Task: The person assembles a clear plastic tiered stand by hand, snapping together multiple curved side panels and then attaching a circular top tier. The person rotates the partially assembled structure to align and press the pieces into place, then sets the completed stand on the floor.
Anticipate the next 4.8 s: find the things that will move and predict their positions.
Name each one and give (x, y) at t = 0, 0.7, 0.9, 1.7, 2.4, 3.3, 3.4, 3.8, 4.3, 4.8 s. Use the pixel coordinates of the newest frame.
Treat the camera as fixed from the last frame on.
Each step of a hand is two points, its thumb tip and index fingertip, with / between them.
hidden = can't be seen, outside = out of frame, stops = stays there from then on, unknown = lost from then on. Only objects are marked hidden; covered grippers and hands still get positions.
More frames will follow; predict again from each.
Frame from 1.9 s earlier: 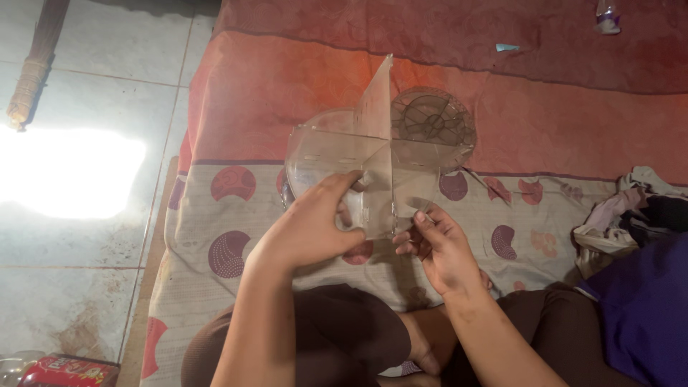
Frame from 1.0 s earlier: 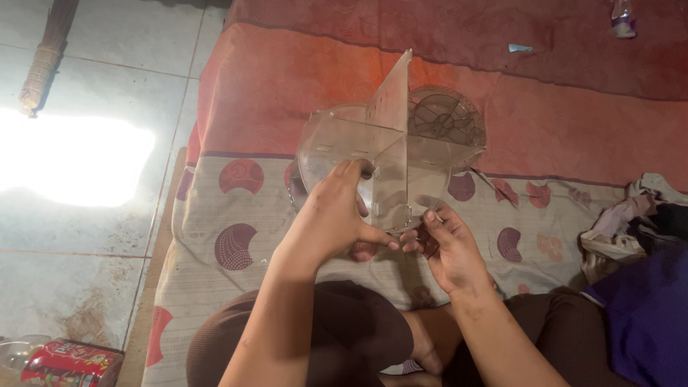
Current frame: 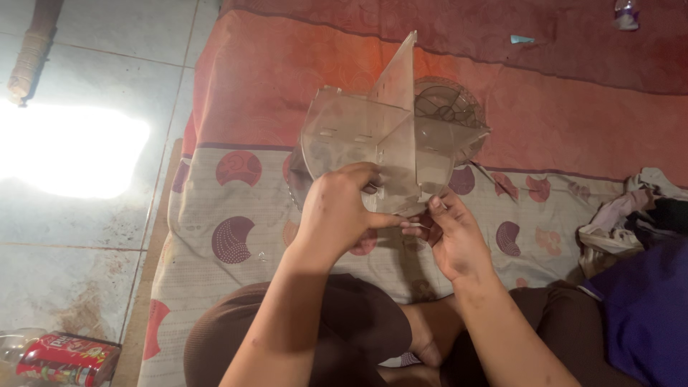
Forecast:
clear plastic stand with cross dividers: (391, 148) (360, 144) (336, 157) (336, 157) (336, 157) (345, 152) (348, 149) stops
left hand: (400, 225)/(377, 187) (352, 231)/(342, 209) (260, 322)/(251, 299) outside (113, 346)/(83, 327) (329, 159)/(333, 144) (325, 168)/(336, 142) (334, 165)/(334, 149) (334, 163)/(330, 159) (332, 167)/(328, 163)
right hand: (436, 197)/(422, 193) (416, 183)/(401, 178) (387, 206)/(381, 218) outside (381, 251)/(383, 236) (381, 210)/(369, 214) stops

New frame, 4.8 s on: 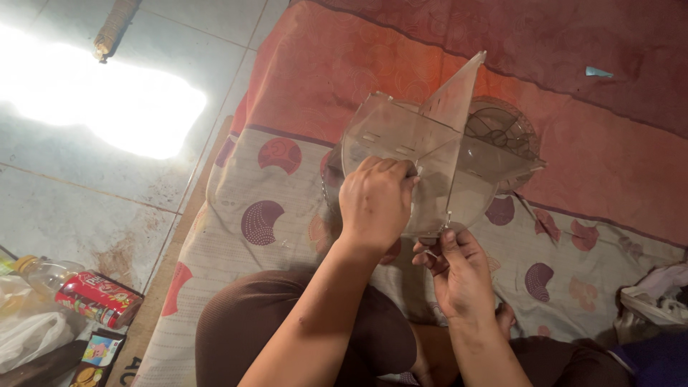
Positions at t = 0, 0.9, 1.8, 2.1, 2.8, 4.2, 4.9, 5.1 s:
clear plastic stand with cross dividers: (430, 159) (407, 166) (423, 182) (416, 178) (424, 193) (423, 200) stops
round clear compartment tray: (495, 140) (495, 140) (495, 140) (500, 201) (651, 180) (459, 164) (459, 167) (461, 174)
left hand: (414, 179)/(409, 174) (421, 227)/(419, 196) (370, 161)/(352, 122) (349, 151)/(344, 131) (364, 156)/(361, 135) (370, 198)/(364, 150) (356, 187)/(364, 152) (364, 182)/(347, 129)
right hand: (452, 230)/(436, 233) (474, 225)/(449, 223) (478, 207)/(484, 202) (508, 243)/(520, 236) (610, 322)/(655, 333) (473, 279)/(506, 252) (472, 288)/(494, 266) (483, 289)/(504, 270)

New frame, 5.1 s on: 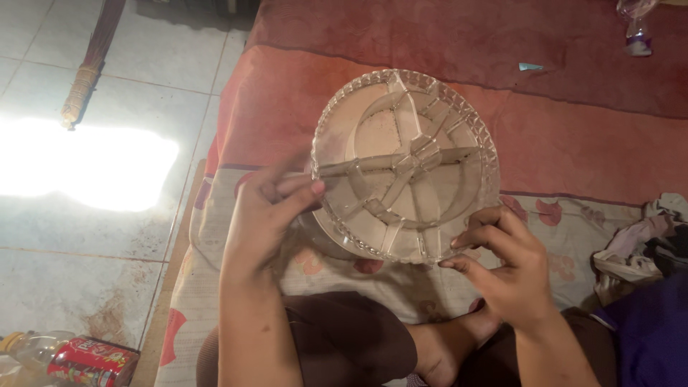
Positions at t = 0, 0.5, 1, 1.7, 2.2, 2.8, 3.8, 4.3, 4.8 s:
clear plastic stand with cross dividers: (373, 193) (379, 191) (375, 202) (377, 182) (372, 184) (351, 186) (355, 190) (348, 190) (346, 188)
round clear compartment tray: (406, 166) (405, 162) (385, 175) (383, 154) (401, 150) (409, 143) (426, 145) (425, 151) (421, 149)
left hand: (322, 186)/(302, 143) (334, 194)/(285, 136) (441, 262)/(414, 228) (354, 262)/(296, 244) (414, 261)/(350, 233) (433, 249)/(358, 225) (431, 244)/(359, 207) (423, 238)/(408, 231) (424, 241)/(408, 227)
right hand: (446, 264)/(460, 243) (500, 211)/(514, 185) (446, 204)/(453, 173) (437, 283)/(432, 279) (495, 233)/(498, 222) (428, 226)/(429, 210) (456, 242)/(457, 221) (460, 250)/(467, 230) (448, 242)/(455, 240)

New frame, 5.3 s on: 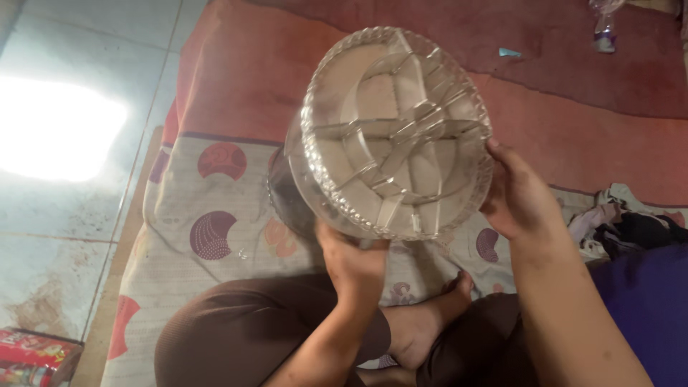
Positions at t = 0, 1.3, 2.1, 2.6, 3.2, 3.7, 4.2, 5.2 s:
clear plastic stand with cross dividers: (339, 174) (344, 167) (335, 161) (334, 163) (340, 168) (324, 169) (316, 166) (314, 166)
round clear compartment tray: (398, 133) (368, 134) (359, 125) (344, 127) (368, 124) (367, 126) (373, 121) (367, 120)
left hand: (391, 233)/(337, 206) (387, 235)/(379, 220) (373, 235)/(366, 222) (349, 224)/(341, 210) (403, 250)/(388, 239) (386, 232)/(373, 216) (399, 227)/(387, 213) (392, 232)/(381, 219)
right hand: (496, 144)/(465, 144) (429, 232)/(413, 229) (429, 252)/(426, 240) (408, 308)/(416, 299) (416, 285)/(412, 280) (438, 213)/(441, 197) (433, 216)/(431, 199) (435, 217)/(434, 192)

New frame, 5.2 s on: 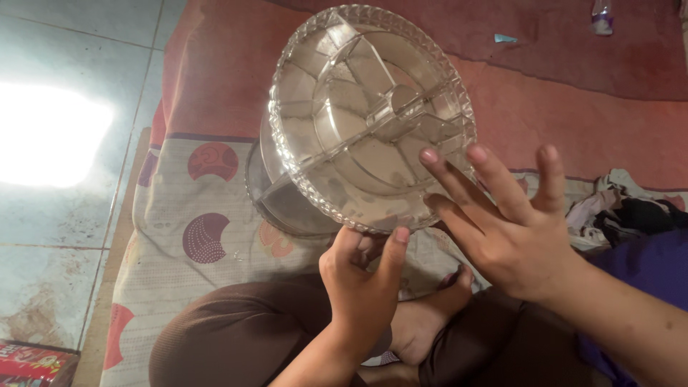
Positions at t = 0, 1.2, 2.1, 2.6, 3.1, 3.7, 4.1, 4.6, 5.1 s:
clear plastic stand with cross dividers: (320, 167) (327, 162) (358, 169) (362, 172) (351, 162) (352, 167) (350, 165) (343, 170) (339, 170)
round clear compartment tray: (373, 118) (377, 113) (390, 131) (392, 135) (380, 123) (381, 129) (394, 124) stops
left hand: (402, 232)/(390, 219) (396, 232)/(372, 208) (318, 201)/(294, 160) (398, 254)/(376, 226) (421, 233)/(406, 219) (392, 238)/(362, 197) (403, 239)/(336, 226) (414, 227)/(393, 217) (410, 224)/(394, 217)
right hand: (445, 216)/(443, 190) (496, 188)/(536, 127) (443, 231)/(421, 219) (431, 236)/(427, 217) (453, 237)/(448, 229) (453, 229)/(454, 225) (460, 220)/(463, 206) (433, 219)/(438, 206) (439, 234)/(440, 214)

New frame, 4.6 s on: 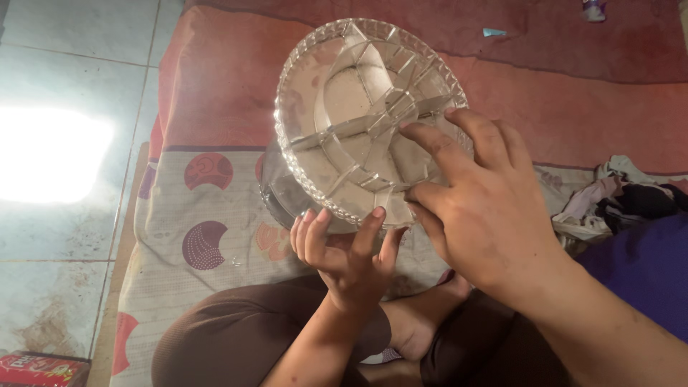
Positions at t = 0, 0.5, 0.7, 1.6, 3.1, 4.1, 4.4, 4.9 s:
clear plastic stand with cross dividers: (328, 170) (324, 170) (324, 169) (334, 167) (356, 172) (343, 179) (336, 179) (327, 181)
round clear compartment tray: (374, 123) (376, 124) (376, 123) (384, 122) (370, 140) (389, 140) stops
left hand: (402, 221)/(378, 213) (398, 218)/(379, 212) (396, 220)/(380, 213) (410, 227)/(313, 220) (359, 262)/(347, 250) (413, 242)/(391, 215) (416, 240)/(397, 215) (418, 238)/(402, 217)
right hand: (415, 212)/(419, 199) (424, 227)/(423, 206) (430, 225)/(425, 199) (483, 171)/(521, 132) (445, 242)/(451, 237) (429, 221)/(432, 202) (425, 227)/(428, 214) (428, 221)/(434, 213)

